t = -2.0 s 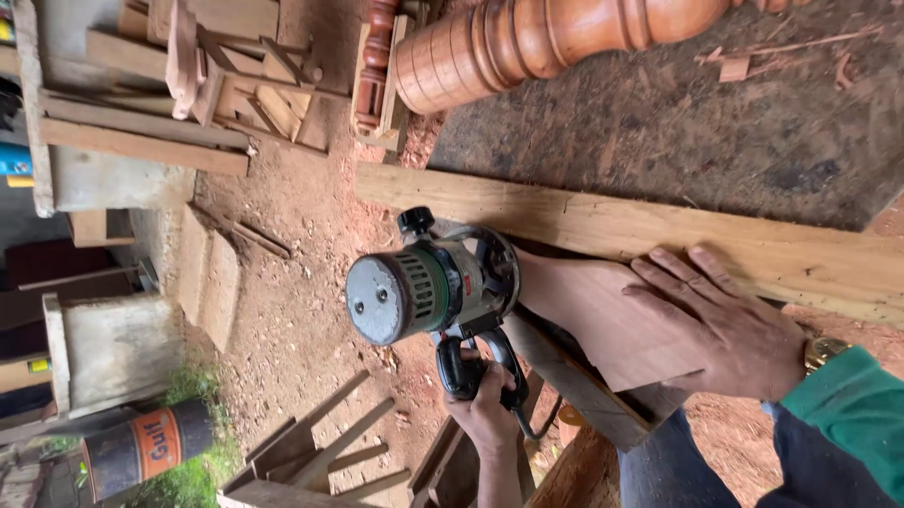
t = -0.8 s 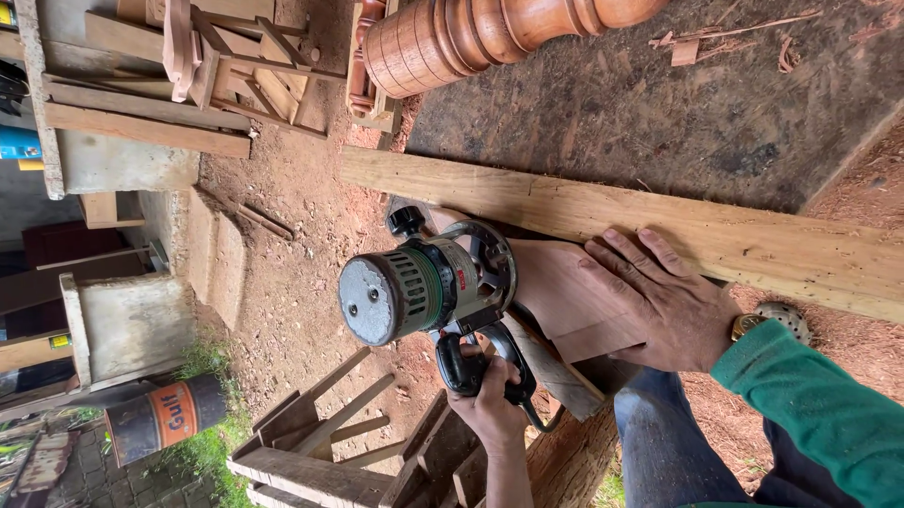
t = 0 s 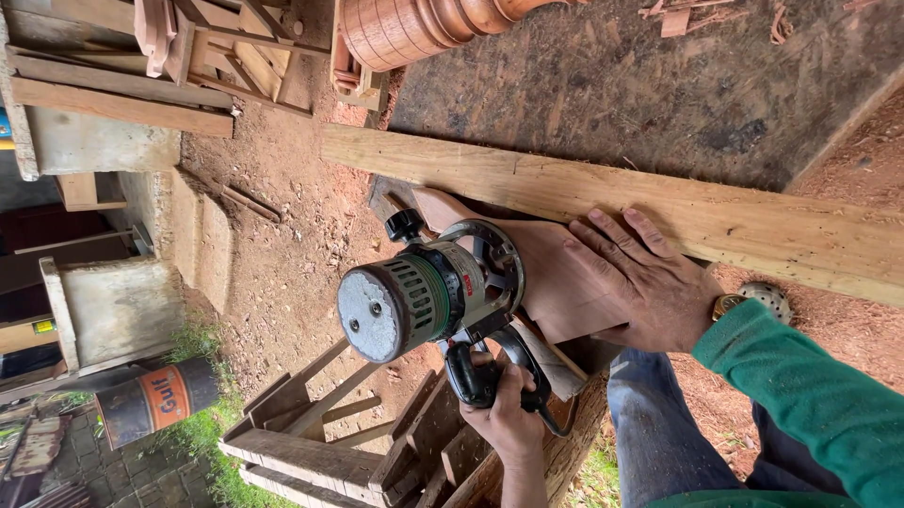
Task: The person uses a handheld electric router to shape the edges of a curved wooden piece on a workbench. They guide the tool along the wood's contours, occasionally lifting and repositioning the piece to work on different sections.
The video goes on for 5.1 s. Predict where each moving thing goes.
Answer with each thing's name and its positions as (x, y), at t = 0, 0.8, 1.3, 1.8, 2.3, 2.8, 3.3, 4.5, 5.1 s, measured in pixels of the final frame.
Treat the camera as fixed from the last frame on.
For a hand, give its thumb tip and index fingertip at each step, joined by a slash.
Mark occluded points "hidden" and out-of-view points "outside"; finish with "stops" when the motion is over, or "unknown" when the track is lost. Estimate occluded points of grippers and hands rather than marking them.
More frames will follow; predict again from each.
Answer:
handheld electric router: (431, 299) (456, 320) (465, 333) (472, 338) (464, 345) (435, 315) (386, 306) (409, 275) (417, 268)
curved wooden piece: (544, 275) (548, 256) (534, 241) (533, 238) (524, 238) (509, 259) (444, 267) (550, 247) (716, 239)
left hand: (515, 371)/(494, 360) (546, 394)/(522, 379) (560, 402)/(539, 391) (564, 409)/(541, 399) (559, 412)/(537, 404) (482, 424)/(456, 392) (397, 406)/(388, 389) (381, 368)/(385, 347) (389, 355)/(391, 346)
right hand: (585, 332)/(567, 242) (591, 332)/(567, 240) (585, 326)/(568, 238) (580, 329)/(572, 238) (577, 330)/(564, 240) (573, 325)/(556, 239) (502, 318)/(491, 239) (641, 260)/(616, 207) (848, 201)/(710, 170)

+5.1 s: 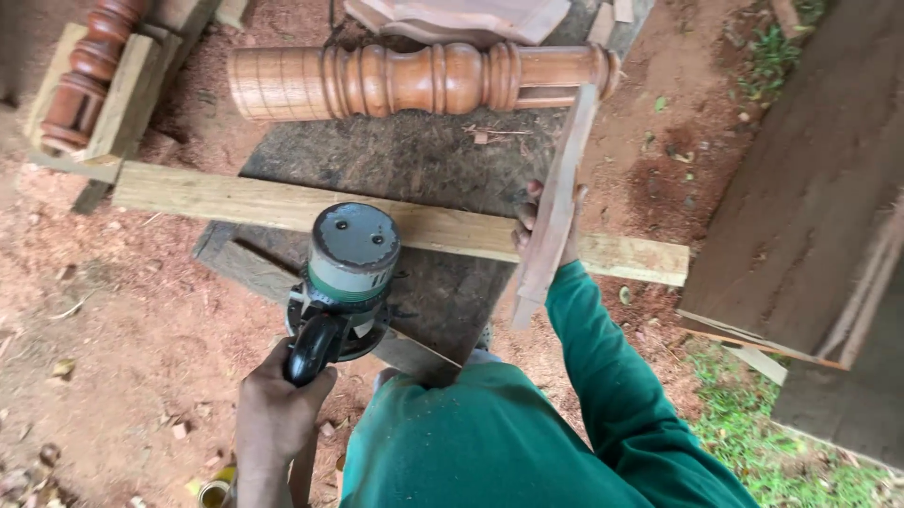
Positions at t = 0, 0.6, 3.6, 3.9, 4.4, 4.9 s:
handheld electric router: (347, 277) (353, 274) (325, 308) (334, 273) (334, 270) (420, 198)
curved wooden piece: (554, 212) (556, 210) outside outside stops
left hand: (328, 371)/(317, 369) (336, 366)/(324, 363) (338, 390)/(308, 367) (331, 362)/(314, 337) (344, 375)/(323, 338) (385, 287)/(382, 243)
right hand: (586, 193)/(532, 188) (590, 193)/(529, 186) (444, 35)/outside (428, 82)/(415, 53) (363, 289)/(359, 196) (459, 242)/(488, 166)

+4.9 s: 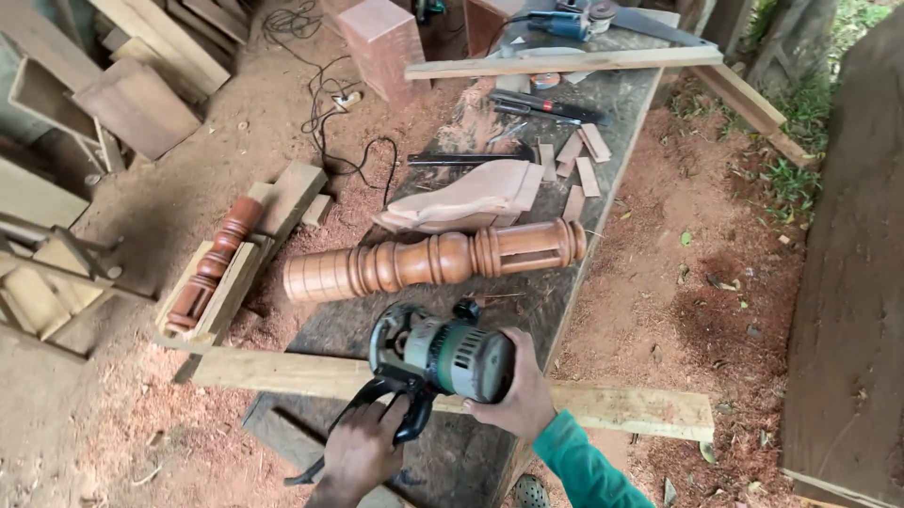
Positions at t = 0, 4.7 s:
handheld electric router: (441, 357) (677, 426)
left hand: (407, 440)/(407, 396) (117, 213)/(127, 207)
right hand: (470, 403)/(499, 332) (231, 473)/(253, 469)

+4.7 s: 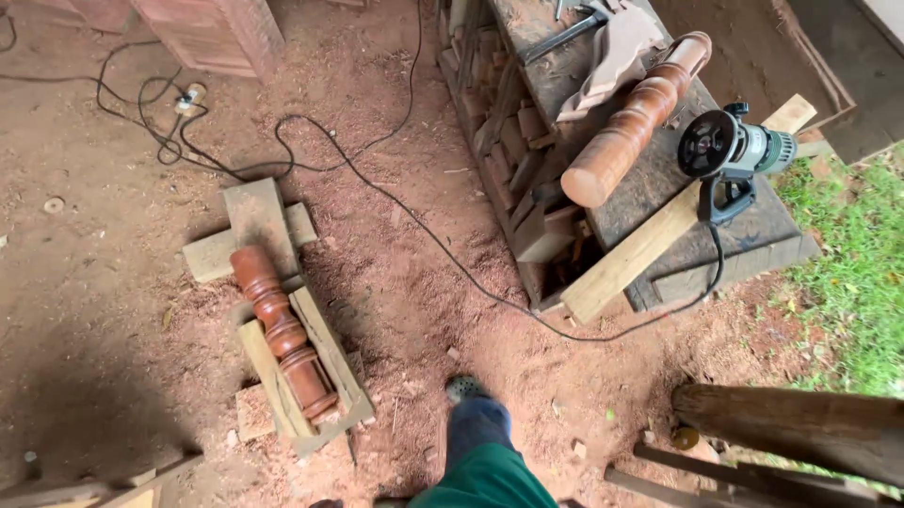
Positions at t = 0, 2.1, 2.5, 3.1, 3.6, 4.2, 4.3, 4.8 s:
stack of curved wooden pieces: hidden outside outside outside outside (850, 314) (844, 286) (730, 217)
curved wooden piece: hidden outside outside outside outside (882, 308) (874, 278) (735, 203)
right hand: outside/(562, 492) outside unknown

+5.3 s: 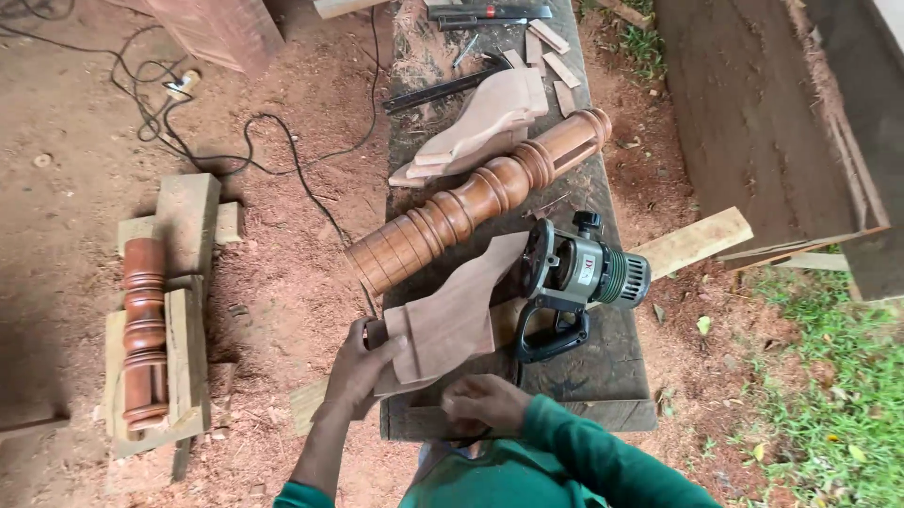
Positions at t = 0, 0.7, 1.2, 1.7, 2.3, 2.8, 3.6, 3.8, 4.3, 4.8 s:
handheld electric router: (582, 271) (582, 271) (582, 271) (582, 271) (582, 271) (582, 271) (556, 297) (551, 317) (516, 342) (525, 338)
stack of curved wooden pieces: (449, 327) (437, 240) (437, 240) (437, 240) (428, 284) (427, 262) (435, 214) stops
curved wooden piece: (455, 313) (441, 228) (441, 228) (441, 228) (433, 277) (441, 248) (452, 198) (452, 198) (421, 222) (545, 181)
large turned wooden leg: (483, 198) (475, 173) (469, 121) (466, 98) (436, 112) (403, 127) stops
left hand: (405, 344)/(384, 326) (379, 243)/(346, 244) (368, 174)/(327, 169) (367, 151)/(329, 143) (438, 374)/(384, 325) (427, 319)/(380, 280) (540, 389)/(544, 344) (544, 394)/(541, 351) (492, 403)/(501, 382) (475, 408)/(493, 381)
right hand: (448, 399)/(448, 401) (553, 151)/(558, 154) (551, 110)/(561, 124) (552, 99)/(549, 122) (678, 304)/(692, 286) (702, 393)/(717, 380) (651, 364)/(660, 346) (616, 304)/(620, 279) (461, 250)/(427, 203) (558, 216)/(574, 174)

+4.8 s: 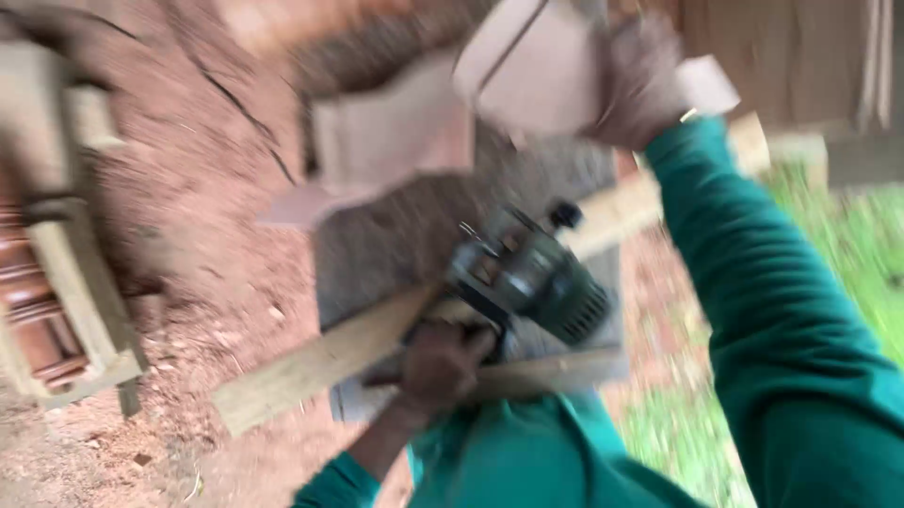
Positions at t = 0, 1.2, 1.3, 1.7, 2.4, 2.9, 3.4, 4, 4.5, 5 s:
handheld electric router: (530, 275) (460, 233) (452, 232) (464, 276) (548, 302) (584, 334) (596, 352) (596, 355) (568, 348) (546, 346)
curved wooden piece: (558, 73) (549, 356) (529, 354) (532, 370) (560, 373) (569, 395) (558, 405) (564, 413) (614, 374) (614, 349)
left hand: (474, 362)/(493, 333) (446, 336)/(418, 308) (448, 333)/(417, 305) (441, 371)/(429, 353) (496, 377)/(486, 362) (500, 410)/(493, 401) (505, 422)/(498, 406) (506, 425)/(500, 408) (488, 422)/(476, 405) (472, 419)/(464, 404)
right hand: (575, 122)/(602, 56) (574, 340)/(629, 316) (557, 343)/(611, 318) (559, 357)/(614, 322) (560, 355)/(591, 315) (587, 357)/(600, 349) (589, 360)/(608, 353) (594, 367)/(612, 364) (596, 381)/(610, 380) (563, 380)/(577, 360)

